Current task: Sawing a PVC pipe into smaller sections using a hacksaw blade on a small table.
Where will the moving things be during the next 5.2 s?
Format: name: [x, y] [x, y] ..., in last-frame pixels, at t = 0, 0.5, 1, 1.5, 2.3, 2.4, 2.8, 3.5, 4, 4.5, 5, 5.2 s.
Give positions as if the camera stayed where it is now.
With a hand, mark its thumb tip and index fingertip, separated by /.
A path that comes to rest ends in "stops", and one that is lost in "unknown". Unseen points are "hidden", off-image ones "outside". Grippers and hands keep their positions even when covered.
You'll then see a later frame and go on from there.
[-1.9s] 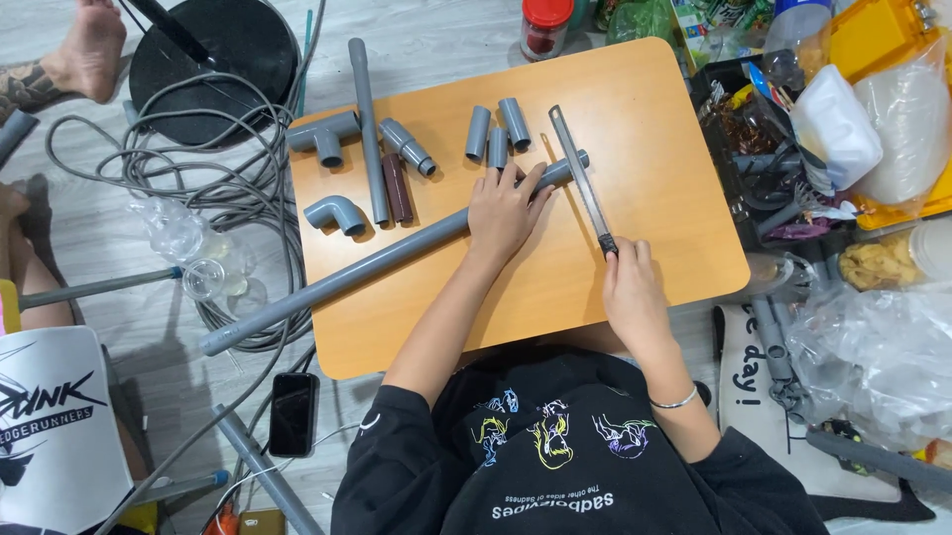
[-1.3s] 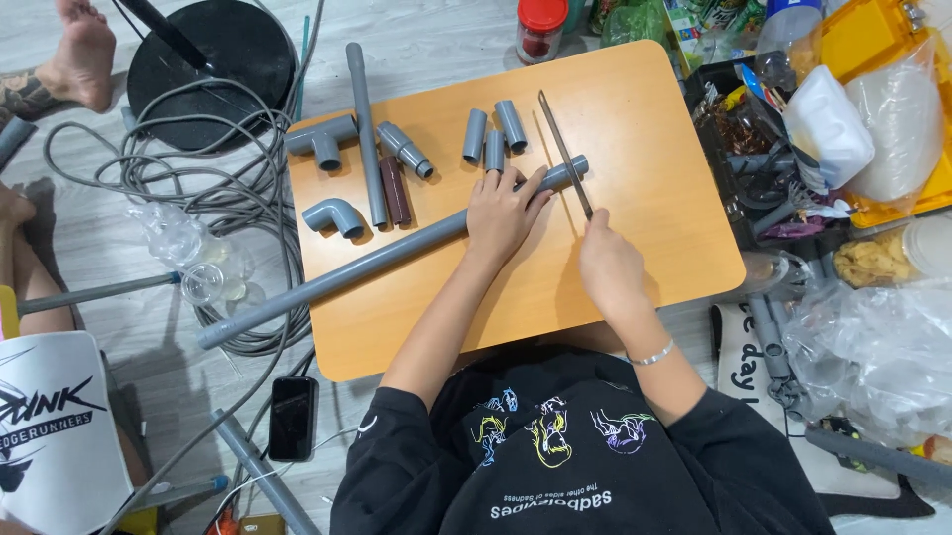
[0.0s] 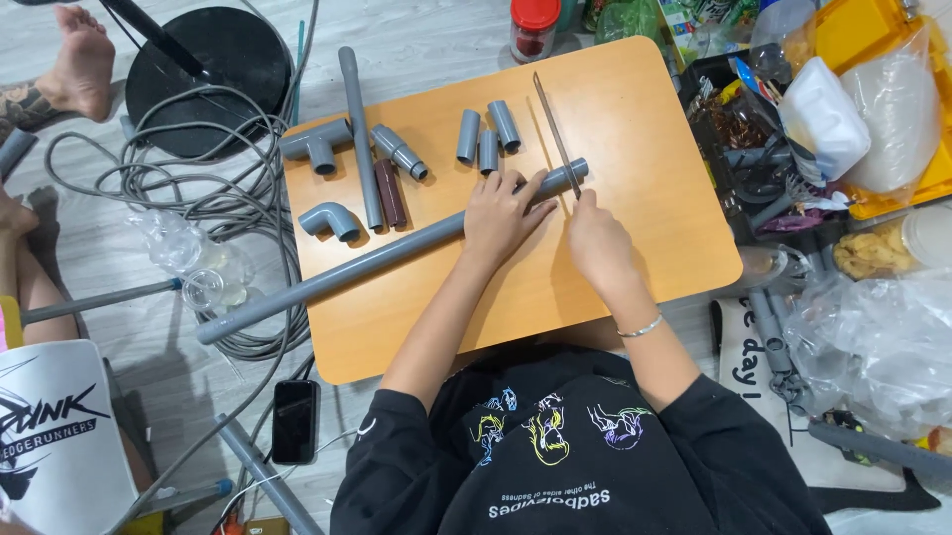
long gray PVC pipe: [393, 253] [391, 243] [394, 260] [394, 259] [396, 249] [398, 256] [411, 256] [410, 258] [413, 257] [409, 257] [403, 257] [401, 259]
black-handled saw blade: [559, 143] [568, 145] [562, 144] [570, 169] [568, 157] [562, 158] [598, 195] [592, 194] stops
left hand: [553, 199]/[543, 173] [551, 198]/[548, 174] [552, 207]/[544, 176] [554, 192]/[545, 170] [555, 203]/[548, 176] [549, 204]/[542, 179] [545, 220]/[536, 200] [540, 221]/[532, 200] [543, 222]/[534, 200] [539, 220]/[529, 202] stops
right hand: [579, 206]/[583, 212] [581, 217]/[589, 225] [577, 216]/[586, 223] [590, 241]/[596, 249] [591, 229]/[596, 236] [584, 229]/[592, 240] [598, 237]/[590, 248] [588, 244]/[587, 255] stops

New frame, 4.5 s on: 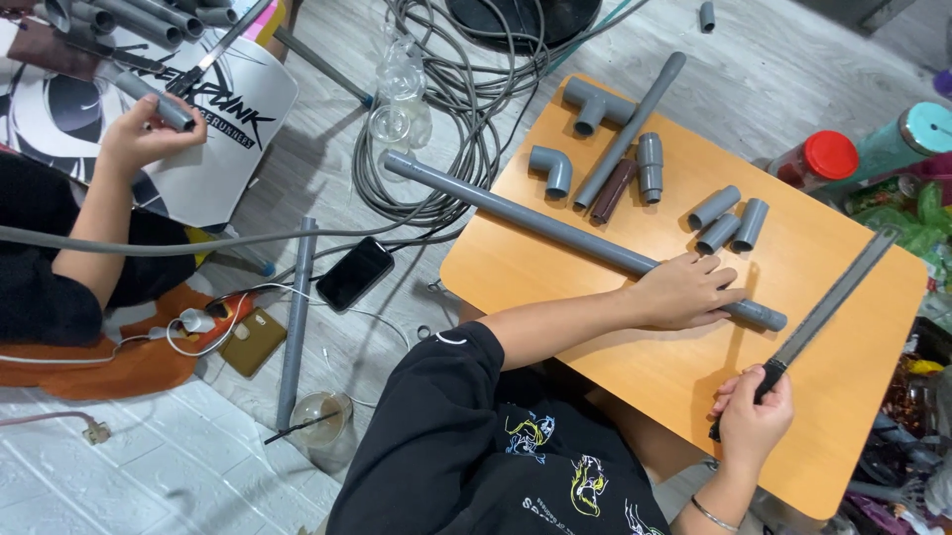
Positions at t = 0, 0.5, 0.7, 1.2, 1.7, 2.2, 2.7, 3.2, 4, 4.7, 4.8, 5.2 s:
long gray PVC pipe: [585, 242] [580, 237] [578, 238] [576, 235] [578, 237] [576, 234] [570, 234] [546, 244] [548, 238] [557, 229] stops
black-handled saw blade: [805, 333] [803, 333] [801, 334] [786, 332] [766, 325] [768, 324] [775, 320] [816, 339] [767, 305] [779, 274] [783, 264] [764, 310]
left hand: [725, 312]/[731, 291] [722, 310]/[728, 289] [720, 307]/[731, 286] [718, 306]/[728, 285] [719, 305]/[731, 285] [720, 304]/[731, 283] [718, 301]/[734, 278] [719, 293]/[738, 269] [726, 288]/[745, 268] [731, 298]/[749, 278] stops
right hand: [758, 367]/[746, 375] [755, 367]/[740, 373] [755, 367]/[740, 373] [746, 365]/[735, 370] [739, 363]/[725, 377] [738, 363]/[726, 378] [729, 359]/[728, 368] [768, 368]/[771, 354] [732, 358]/[741, 349] [743, 336]/[740, 342] [742, 331]/[736, 342] [723, 373]/[714, 390]

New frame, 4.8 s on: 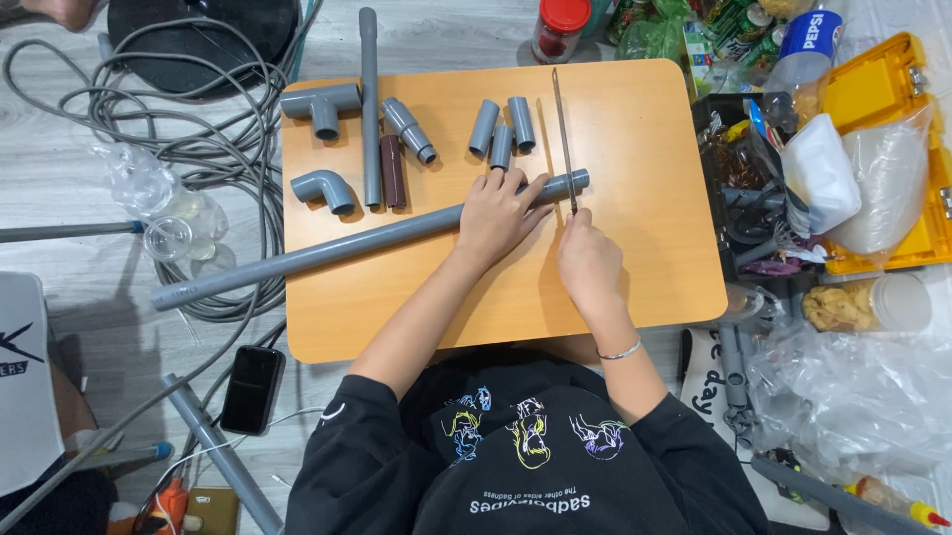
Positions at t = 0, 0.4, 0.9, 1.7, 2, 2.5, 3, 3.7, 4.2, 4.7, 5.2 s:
long gray PVC pipe: [370, 239] [371, 240] [372, 238] [382, 241] [386, 231] [400, 228] [396, 226] [391, 216] [390, 227] [384, 225] [387, 239]
black-handled saw blade: [565, 147] [573, 195] [568, 165] [568, 206] [572, 198] [563, 174] [567, 170] [571, 183] [567, 176] [571, 223] [566, 186]
right hand: [571, 221]/[578, 230] [576, 267]/[583, 282] [575, 237]/[581, 251] [573, 275]/[582, 293] [575, 265]/[582, 284] [566, 243]/[577, 260] [566, 235]/[576, 250] [575, 249]/[583, 267] [568, 244]/[576, 262] [574, 293]/[584, 310] [574, 248]/[583, 269]

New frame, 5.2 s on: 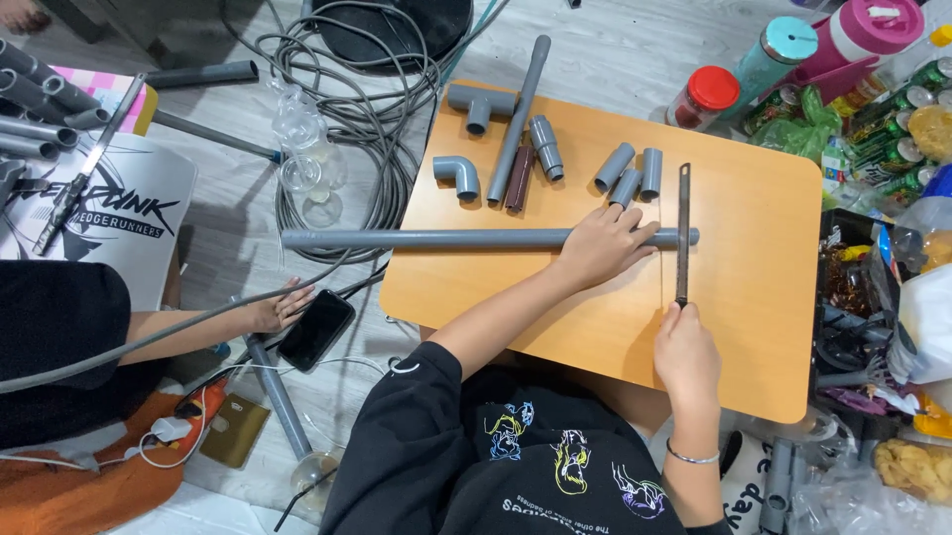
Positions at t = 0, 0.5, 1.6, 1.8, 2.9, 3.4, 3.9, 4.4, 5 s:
black-handled saw blade: [683, 244] [680, 238] [677, 279] [675, 275] [678, 259] [672, 251] [682, 231] [675, 262] [678, 239]
right hand: [673, 305]/[672, 329] [666, 300]/[667, 322] [669, 352]/[668, 374] [665, 346]/[664, 369] [667, 325]/[668, 347] [660, 317]/[662, 336] [667, 295]/[669, 314] [660, 332]/[661, 353] [667, 304]/[667, 326]

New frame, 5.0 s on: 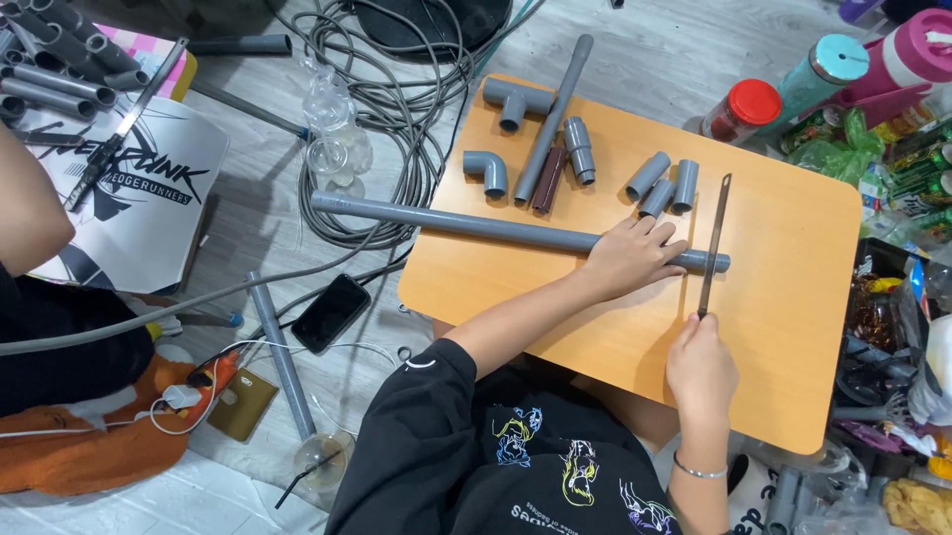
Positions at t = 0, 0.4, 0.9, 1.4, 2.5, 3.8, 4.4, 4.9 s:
long gray PVC pipe: [521, 233] [518, 236] [520, 225] [516, 230] [511, 221] [509, 223] [502, 234] [505, 224]
black-handled saw blade: [712, 253] [705, 282] [712, 243] [705, 280] [716, 242] [716, 231] [704, 274] [715, 239]
right hand: [694, 317]/[690, 339] [682, 347]/[678, 370] [695, 304]/[688, 326] [684, 348]/[682, 368] [695, 310]/[692, 322] [695, 300]/[690, 319] [687, 344]/[682, 365] [695, 304]/[690, 329]

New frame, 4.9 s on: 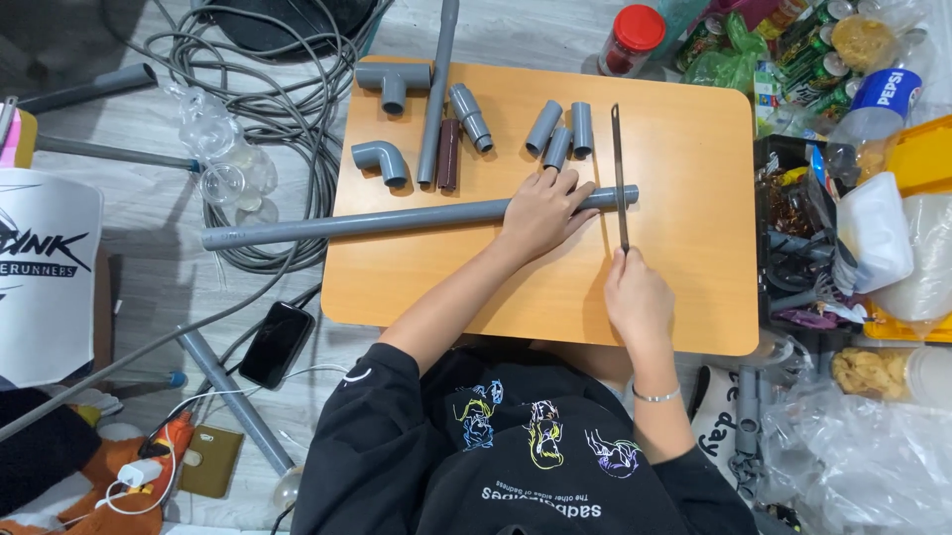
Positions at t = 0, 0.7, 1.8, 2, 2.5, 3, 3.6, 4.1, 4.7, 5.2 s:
black-handled saw blade: [620, 184] [617, 214] [624, 173] [630, 176] [617, 172] [617, 161] [614, 199] [618, 161] [615, 215] [612, 168]
right hand: [616, 252]/[620, 277] [616, 279]/[616, 306] [622, 234]/[626, 239] [622, 244]/[622, 255] [617, 243]/[618, 259] [613, 232]/[615, 246] [610, 274]/[613, 287] [611, 237]/[614, 250] [609, 289]/[613, 304] [607, 241]/[608, 255]

